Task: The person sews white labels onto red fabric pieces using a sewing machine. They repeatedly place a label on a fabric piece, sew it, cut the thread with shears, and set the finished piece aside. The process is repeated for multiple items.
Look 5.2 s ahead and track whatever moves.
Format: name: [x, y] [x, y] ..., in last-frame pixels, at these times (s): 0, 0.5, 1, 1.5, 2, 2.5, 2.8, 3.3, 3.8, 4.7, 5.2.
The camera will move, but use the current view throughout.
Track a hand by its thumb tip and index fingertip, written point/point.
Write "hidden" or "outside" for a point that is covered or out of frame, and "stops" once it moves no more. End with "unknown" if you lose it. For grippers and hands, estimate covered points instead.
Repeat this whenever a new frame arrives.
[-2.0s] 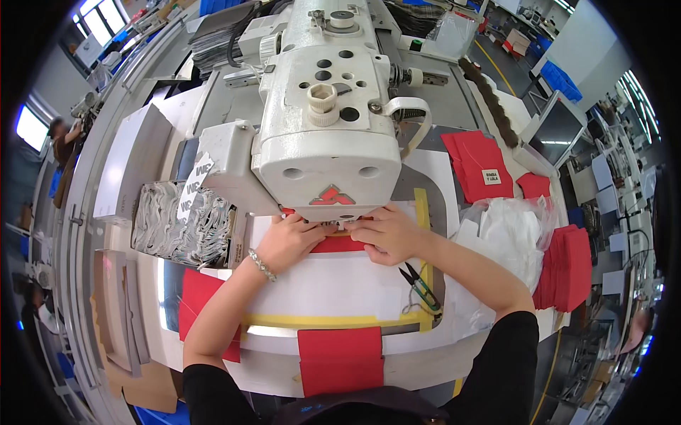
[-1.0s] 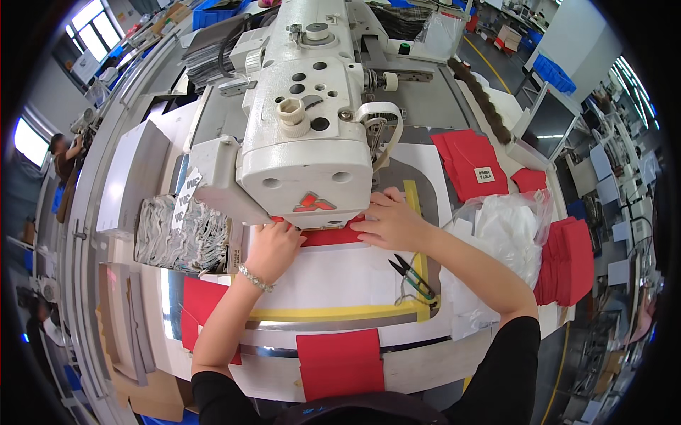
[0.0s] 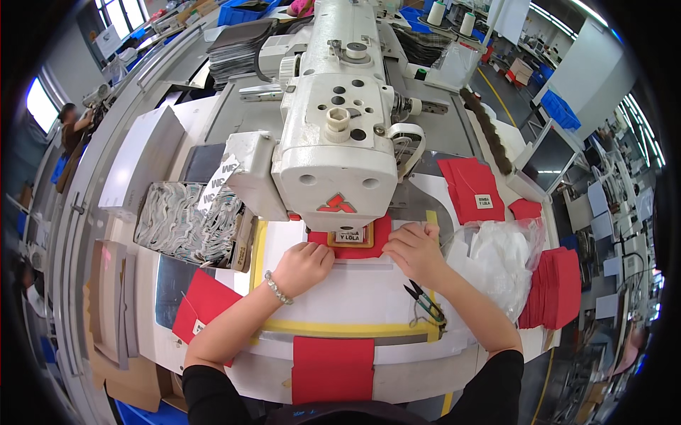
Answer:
red fabric piece with label: [347, 238] [323, 274] [320, 274] [292, 296] [289, 305] [239, 288] [207, 307] stops
green and black thread snips: [425, 303] [424, 299] [424, 297] [399, 279] [397, 271] [395, 263] [447, 280] [448, 306] [441, 322] hidden hidden
thin white backing patch: hidden hidden hidden hidden hidden hidden hidden hidden hidden [358, 259] [350, 239]
left hand: [323, 261]/[321, 261] [304, 324]/[312, 313] [290, 317]/[298, 310] [291, 348]/[303, 337] [287, 354]/[298, 345] [199, 296]/[199, 289] [172, 315]/[172, 309] [192, 303]/[180, 282] [384, 295]/[389, 285] [341, 290]/[355, 270] [347, 291]/[340, 244]
right hand: [390, 253]/[388, 251] [393, 307]/[394, 294] [427, 304]/[431, 294] [397, 271]/[395, 248] [345, 267]/[332, 256] [398, 259]/[398, 238] [445, 272]/[450, 253] [443, 302]/[451, 285] [403, 317]/[409, 303] [374, 263]/[373, 262] [366, 270]/[364, 249]

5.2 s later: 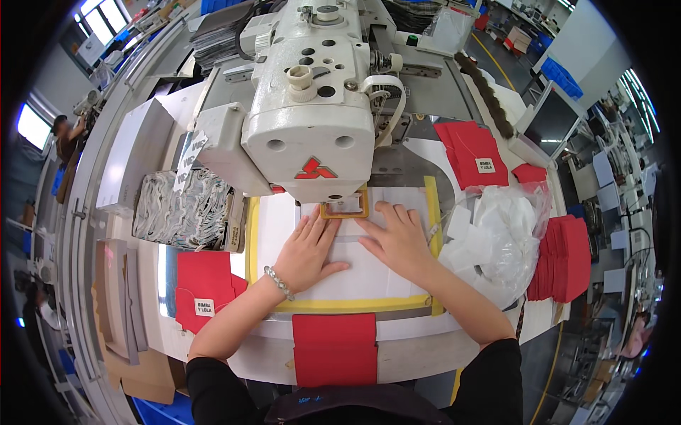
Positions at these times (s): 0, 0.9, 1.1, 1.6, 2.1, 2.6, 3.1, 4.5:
red fabric piece: [335, 350] [335, 350] [335, 350] [340, 356] [343, 356] [415, 234] [408, 223] [343, 216]
left hand: [346, 265]/[336, 216] [365, 250]/[357, 211] [361, 251]/[362, 216] [347, 329]/[348, 328] [340, 344]/[350, 338] [383, 270]/[397, 249] [361, 254]/[370, 245] [308, 250]/[303, 233]
right hand: [364, 241]/[360, 220] [367, 240]/[364, 223] [382, 259]/[376, 236] [395, 335]/[389, 323] [382, 364]/[364, 364] [429, 252]/[443, 214] [423, 248]/[436, 200] [384, 245]/[376, 232]

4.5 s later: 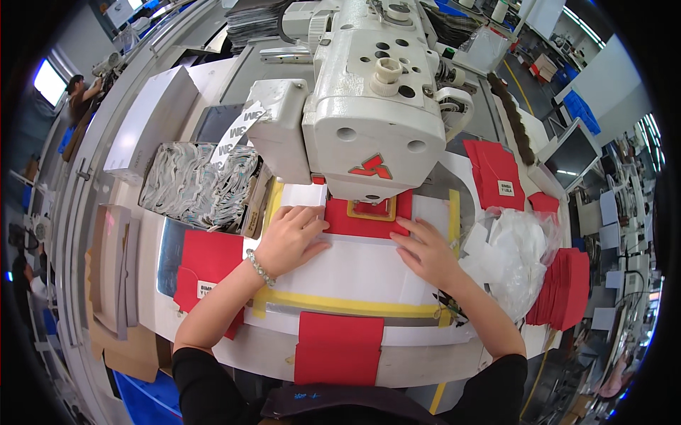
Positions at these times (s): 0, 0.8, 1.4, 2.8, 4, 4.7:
white BIMBA Y LOLA label: hidden hidden hidden hidden [340, 255] [372, 212]
left hand: [325, 246]/[323, 228] [321, 239]/[324, 230] [321, 240]/[322, 232] [249, 196]/[252, 191] [343, 249]/[335, 240] [348, 231]/[359, 226]
right hand: [401, 251]/[396, 237] [417, 246]/[408, 232] [418, 247]/[408, 237] [431, 262]/[416, 245] [346, 258]/[343, 236] [387, 220]/[381, 212]

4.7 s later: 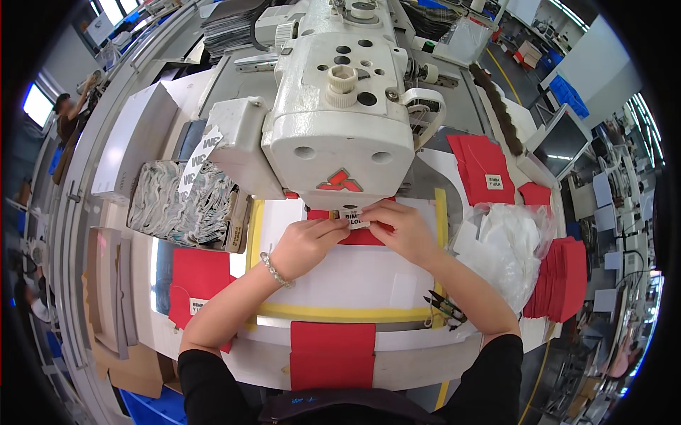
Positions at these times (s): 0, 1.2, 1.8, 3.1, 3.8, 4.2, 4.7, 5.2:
red fabric piece: [356, 227] [351, 226] [342, 229] [359, 224] [360, 213] [350, 216] [332, 229] [335, 229]
white BIMBA Y LOLA label: [355, 218] [351, 216] [347, 220] [342, 219] [360, 200] [350, 208] [338, 219] [343, 220]
left hand: [333, 239]/[343, 233] [351, 263]/[350, 225] [340, 251]/[325, 209] [336, 250]/[322, 206] [333, 236]/[324, 199] [321, 243]/[324, 208] [313, 234]/[328, 220] [322, 230]/[336, 220]
right hand: [371, 225]/[364, 217] [372, 242]/[369, 225] [356, 240]/[346, 221] [360, 240]/[348, 222] [365, 234]/[355, 214] [363, 244]/[364, 231] [357, 247]/[352, 235] [360, 241]/[354, 232]

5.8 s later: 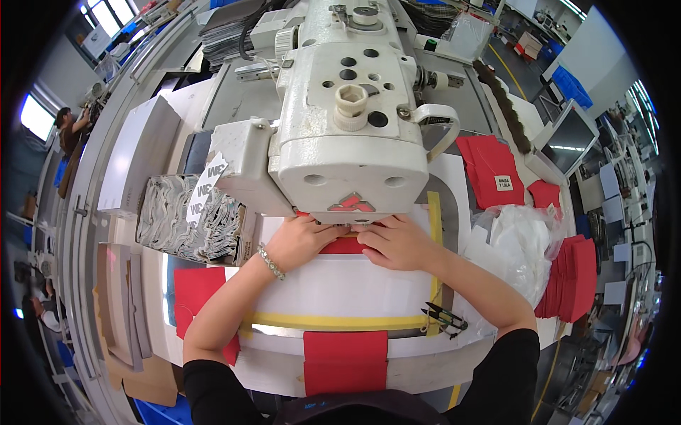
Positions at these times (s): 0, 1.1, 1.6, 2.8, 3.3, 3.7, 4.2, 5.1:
red fabric piece: [345, 241] [344, 223] [344, 227] [360, 234] [351, 260] [352, 259] [345, 260] [298, 290]
green and black thread snips: [444, 317] [444, 317] [444, 317] [444, 317] [448, 312] [451, 309] [485, 328] [473, 315]
white BIMBA Y LOLA label: hidden hidden hidden [363, 224] [352, 279] [352, 277] [347, 279] [311, 304]
left hand: [331, 240]/[344, 231] [323, 227]/[329, 218] [309, 241]/[309, 227] [330, 262]/[335, 254] [322, 313]/[330, 303] [322, 313]/[333, 301] [314, 308]/[320, 301] [305, 349]/[313, 340]
right hand: [368, 252]/[363, 242] [371, 235]/[370, 227] [391, 242]/[382, 237] [411, 256]/[405, 253] [414, 307]/[416, 298] [451, 319]/[459, 305] [481, 317]/[486, 314] [473, 305]/[482, 290]

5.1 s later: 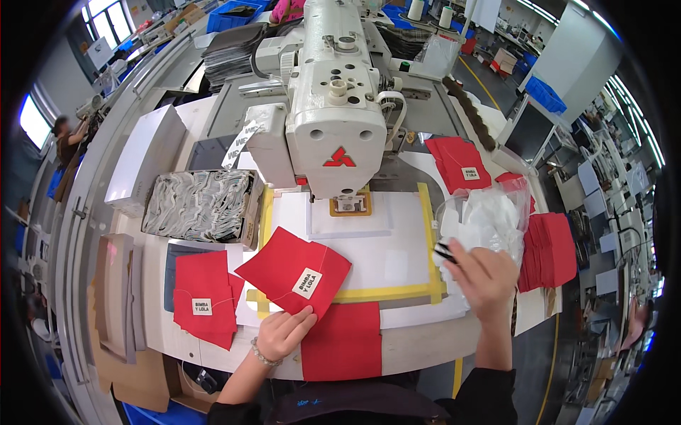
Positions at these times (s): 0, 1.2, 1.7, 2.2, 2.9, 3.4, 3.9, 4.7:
red fabric piece: [295, 273] [249, 260] [206, 289] stops
green and black thread snips: [450, 256] [396, 229] [449, 245] [443, 266] stops
white BIMBA Y LOLA label: [308, 283] hidden [204, 298] stops
thin white backing patch: hidden hidden hidden hidden [398, 259] [387, 308] [383, 312] [360, 292]
left hand: [303, 327]/[310, 315] [213, 280]/[215, 276] [173, 303]/[161, 286] [330, 277]/[339, 261] [396, 270]/[401, 259] [387, 305]/[385, 283] [382, 310]/[379, 288] [352, 292]/[352, 283]
right hand: [452, 262]/[456, 241] [391, 234]/[394, 218] [445, 250]/[450, 231] [444, 275]/[449, 262] [450, 308]/[454, 304] [407, 315]/[405, 301] [402, 313]/[398, 308] [482, 258]/[485, 252]

